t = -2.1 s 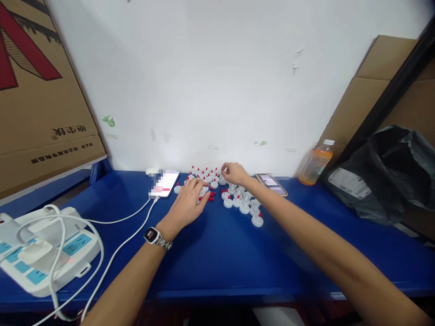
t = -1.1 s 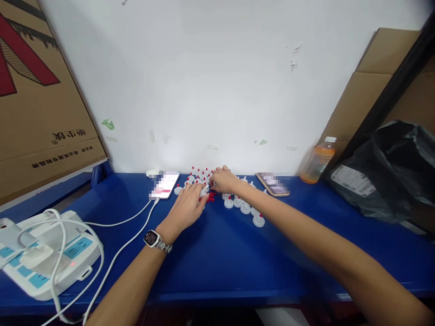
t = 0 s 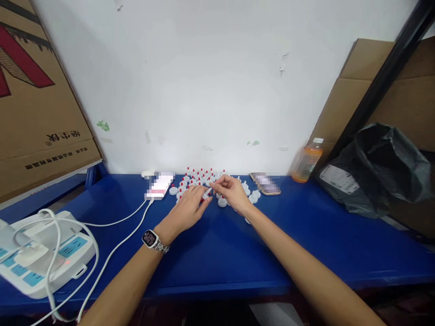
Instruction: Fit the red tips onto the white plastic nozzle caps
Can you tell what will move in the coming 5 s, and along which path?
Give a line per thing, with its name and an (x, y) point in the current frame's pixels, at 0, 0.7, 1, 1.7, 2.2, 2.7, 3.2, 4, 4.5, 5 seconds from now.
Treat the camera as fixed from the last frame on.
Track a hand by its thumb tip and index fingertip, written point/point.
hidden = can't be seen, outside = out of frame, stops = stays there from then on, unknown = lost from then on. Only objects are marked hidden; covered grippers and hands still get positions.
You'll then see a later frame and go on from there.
white plastic nozzle cap: (207, 193) (205, 190) (211, 184) hidden hidden hidden hidden hidden hidden hidden
white plastic nozzle cap: hidden hidden hidden (227, 179) (216, 181) (207, 188) (208, 188) (210, 188) (212, 191) (214, 191)
small red tip: (211, 185) (207, 183) (211, 176) hidden hidden hidden hidden hidden hidden hidden
left hand: (211, 199)/(212, 195) (209, 196)/(207, 175) (200, 191)/(198, 177) (211, 197)/(213, 189) (215, 189)/(213, 179) (209, 191)/(210, 186) (211, 192)/(211, 189) (211, 191)/(212, 189) (215, 195)/(216, 195) (216, 195)/(216, 188)
right hand: (210, 185)/(216, 188) (207, 182)/(216, 186) (210, 179)/(213, 179) (225, 177)/(226, 175) (216, 175)/(217, 178) (216, 191)/(219, 189) (220, 190)/(218, 190) (214, 184)/(218, 183) (212, 183)/(217, 185) (213, 179)/(217, 186)

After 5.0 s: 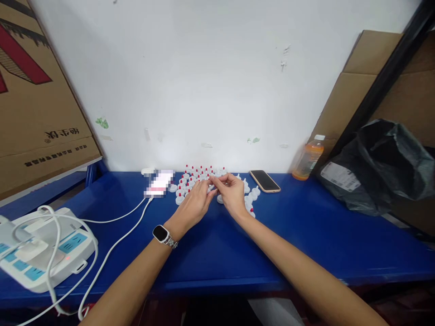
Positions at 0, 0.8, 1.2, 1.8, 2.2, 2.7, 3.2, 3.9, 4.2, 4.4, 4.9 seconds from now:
white plastic nozzle cap: hidden hidden hidden hidden (219, 173) (205, 184) (205, 188) (195, 185) (198, 186) (200, 187) (208, 192)
small red tip: (211, 179) (212, 190) (212, 188) (216, 174) (216, 177) hidden hidden hidden hidden hidden hidden
left hand: (214, 192)/(215, 185) (212, 197)/(214, 182) (217, 199)/(213, 180) (208, 191)/(209, 190) (209, 191)/(211, 190) (207, 190)/(206, 186) (209, 192)/(208, 189) (200, 188)/(198, 187) (202, 191)/(200, 190) (203, 191)/(201, 191) (213, 196)/(214, 192)
right hand: (211, 176)/(216, 183) (213, 190)/(220, 191) (212, 188)/(219, 189) (216, 176)/(216, 176) (219, 170)/(218, 171) (209, 175)/(210, 181) (215, 190)/(217, 187) (207, 193)/(209, 191) (209, 192)/(212, 194) (212, 187)/(211, 187) (212, 183)/(215, 186)

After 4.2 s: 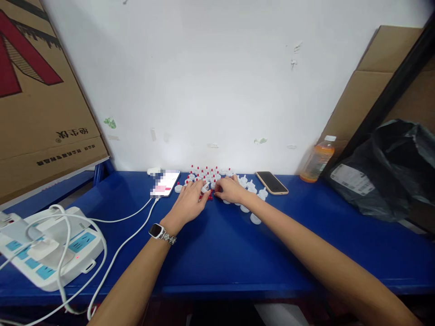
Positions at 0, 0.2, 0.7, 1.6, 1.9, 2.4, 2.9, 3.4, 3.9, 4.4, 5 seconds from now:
white plastic nozzle cap: (206, 187) (208, 188) (217, 194) (219, 187) (220, 186) (220, 186) hidden hidden hidden hidden hidden
white plastic nozzle cap: hidden hidden hidden hidden hidden (224, 171) (213, 188) (209, 190) (218, 188) (222, 191) (221, 192)
small red tip: (215, 188) (219, 184) (221, 186) (220, 180) (220, 180) (220, 180) hidden hidden hidden hidden hidden
left hand: (210, 192)/(208, 191) (211, 192)/(208, 192) (222, 198)/(222, 193) (210, 190)/(210, 181) (214, 195)/(215, 189) (216, 195)/(217, 191) (217, 193)/(218, 185) (211, 194)/(211, 189) (220, 195)/(220, 184) (224, 199)/(223, 179) (211, 189)/(211, 182)
right hand: (216, 193)/(218, 195) (219, 188)/(218, 188) (221, 184)/(224, 188) (223, 183)/(223, 183) (220, 180)/(219, 178) (223, 168)/(224, 169) (219, 180)/(218, 185) (215, 196)/(215, 198) (225, 182)/(223, 185) (223, 185)/(230, 189) (221, 187)/(222, 188)

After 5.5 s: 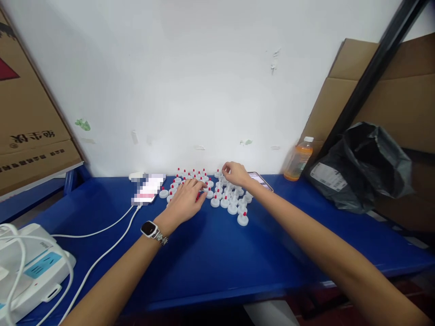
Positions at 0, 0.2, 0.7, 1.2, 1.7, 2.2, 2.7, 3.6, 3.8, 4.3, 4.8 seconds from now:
white plastic nozzle cap: hidden hidden (220, 183) (198, 189) (187, 191) (199, 196) (205, 193) (206, 198) (209, 196) hidden hidden
white plastic nozzle cap: hidden hidden hidden hidden hidden hidden hidden hidden hidden (221, 187) (192, 188)
left hand: (207, 192)/(207, 189) (213, 190)/(214, 188) (209, 190)/(208, 188) (203, 194)/(202, 182) (192, 195)/(193, 188) (205, 200)/(205, 192) (208, 199)/(209, 187) (196, 188)/(199, 189) (204, 194)/(204, 194) (211, 188)/(212, 187) (191, 190)/(191, 184)
right hand: (225, 170)/(224, 171) (221, 175)/(222, 175) (219, 176)/(220, 176) (203, 180)/(202, 183) (200, 200)/(202, 200) (208, 185)/(207, 185) (208, 186)/(216, 190) (206, 193)/(208, 194) (222, 176)/(218, 176) (221, 182)/(221, 185) (200, 190)/(199, 191)

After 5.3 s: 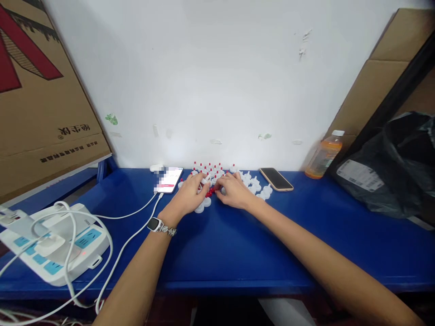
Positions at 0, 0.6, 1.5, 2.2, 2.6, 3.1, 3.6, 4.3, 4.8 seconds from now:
white plastic nozzle cap: (205, 182) (220, 185) (226, 188) (225, 193) (237, 187) (237, 187) hidden hidden hidden
white plastic nozzle cap: hidden hidden hidden hidden hidden (240, 177) (215, 179) (213, 185) (222, 185)
small red tip: hidden (228, 176) (225, 178) (224, 185) hidden hidden hidden hidden hidden
left hand: (209, 183)/(209, 179) (223, 190)/(223, 184) (230, 194)/(226, 166) (215, 178)/(216, 170) (228, 178)/(229, 177) (228, 177)/(229, 177) (214, 185)/(213, 178) (216, 189)/(217, 183) (225, 191)/(228, 175)
right hand: (217, 191)/(218, 192) (228, 178)/(228, 180) (224, 178)/(234, 184) (224, 188)/(225, 189) (251, 173)/(247, 171) (244, 171)/(242, 173) (221, 173)/(220, 177) (222, 179)/(222, 180) (226, 177)/(233, 182)

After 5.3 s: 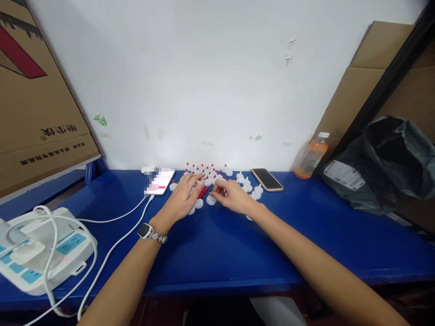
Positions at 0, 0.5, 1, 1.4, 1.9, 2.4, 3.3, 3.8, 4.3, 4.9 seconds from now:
white plastic nozzle cap: hidden (233, 167) (225, 168) (198, 181) (196, 184) (206, 187) (209, 183) (209, 179) (210, 186) hidden
small red tip: hidden hidden hidden hidden (204, 183) (211, 180) (214, 178) (213, 172) (209, 178) hidden
left hand: (203, 184)/(208, 176) (219, 178)/(220, 181) (214, 179)/(214, 174) (200, 186)/(200, 178) (200, 188)/(200, 181) (210, 192)/(211, 184) (209, 189)/(214, 175) (200, 180)/(200, 169) (203, 191)/(202, 194) (215, 195)/(214, 199)
right hand: (211, 192)/(214, 196) (231, 168)/(230, 166) (228, 166)/(226, 167) (209, 178)/(208, 181) (209, 185)/(208, 187) (211, 179)/(213, 181) (213, 178)/(221, 181) (212, 174)/(218, 175) (210, 180)/(210, 181) (240, 177)/(240, 185)

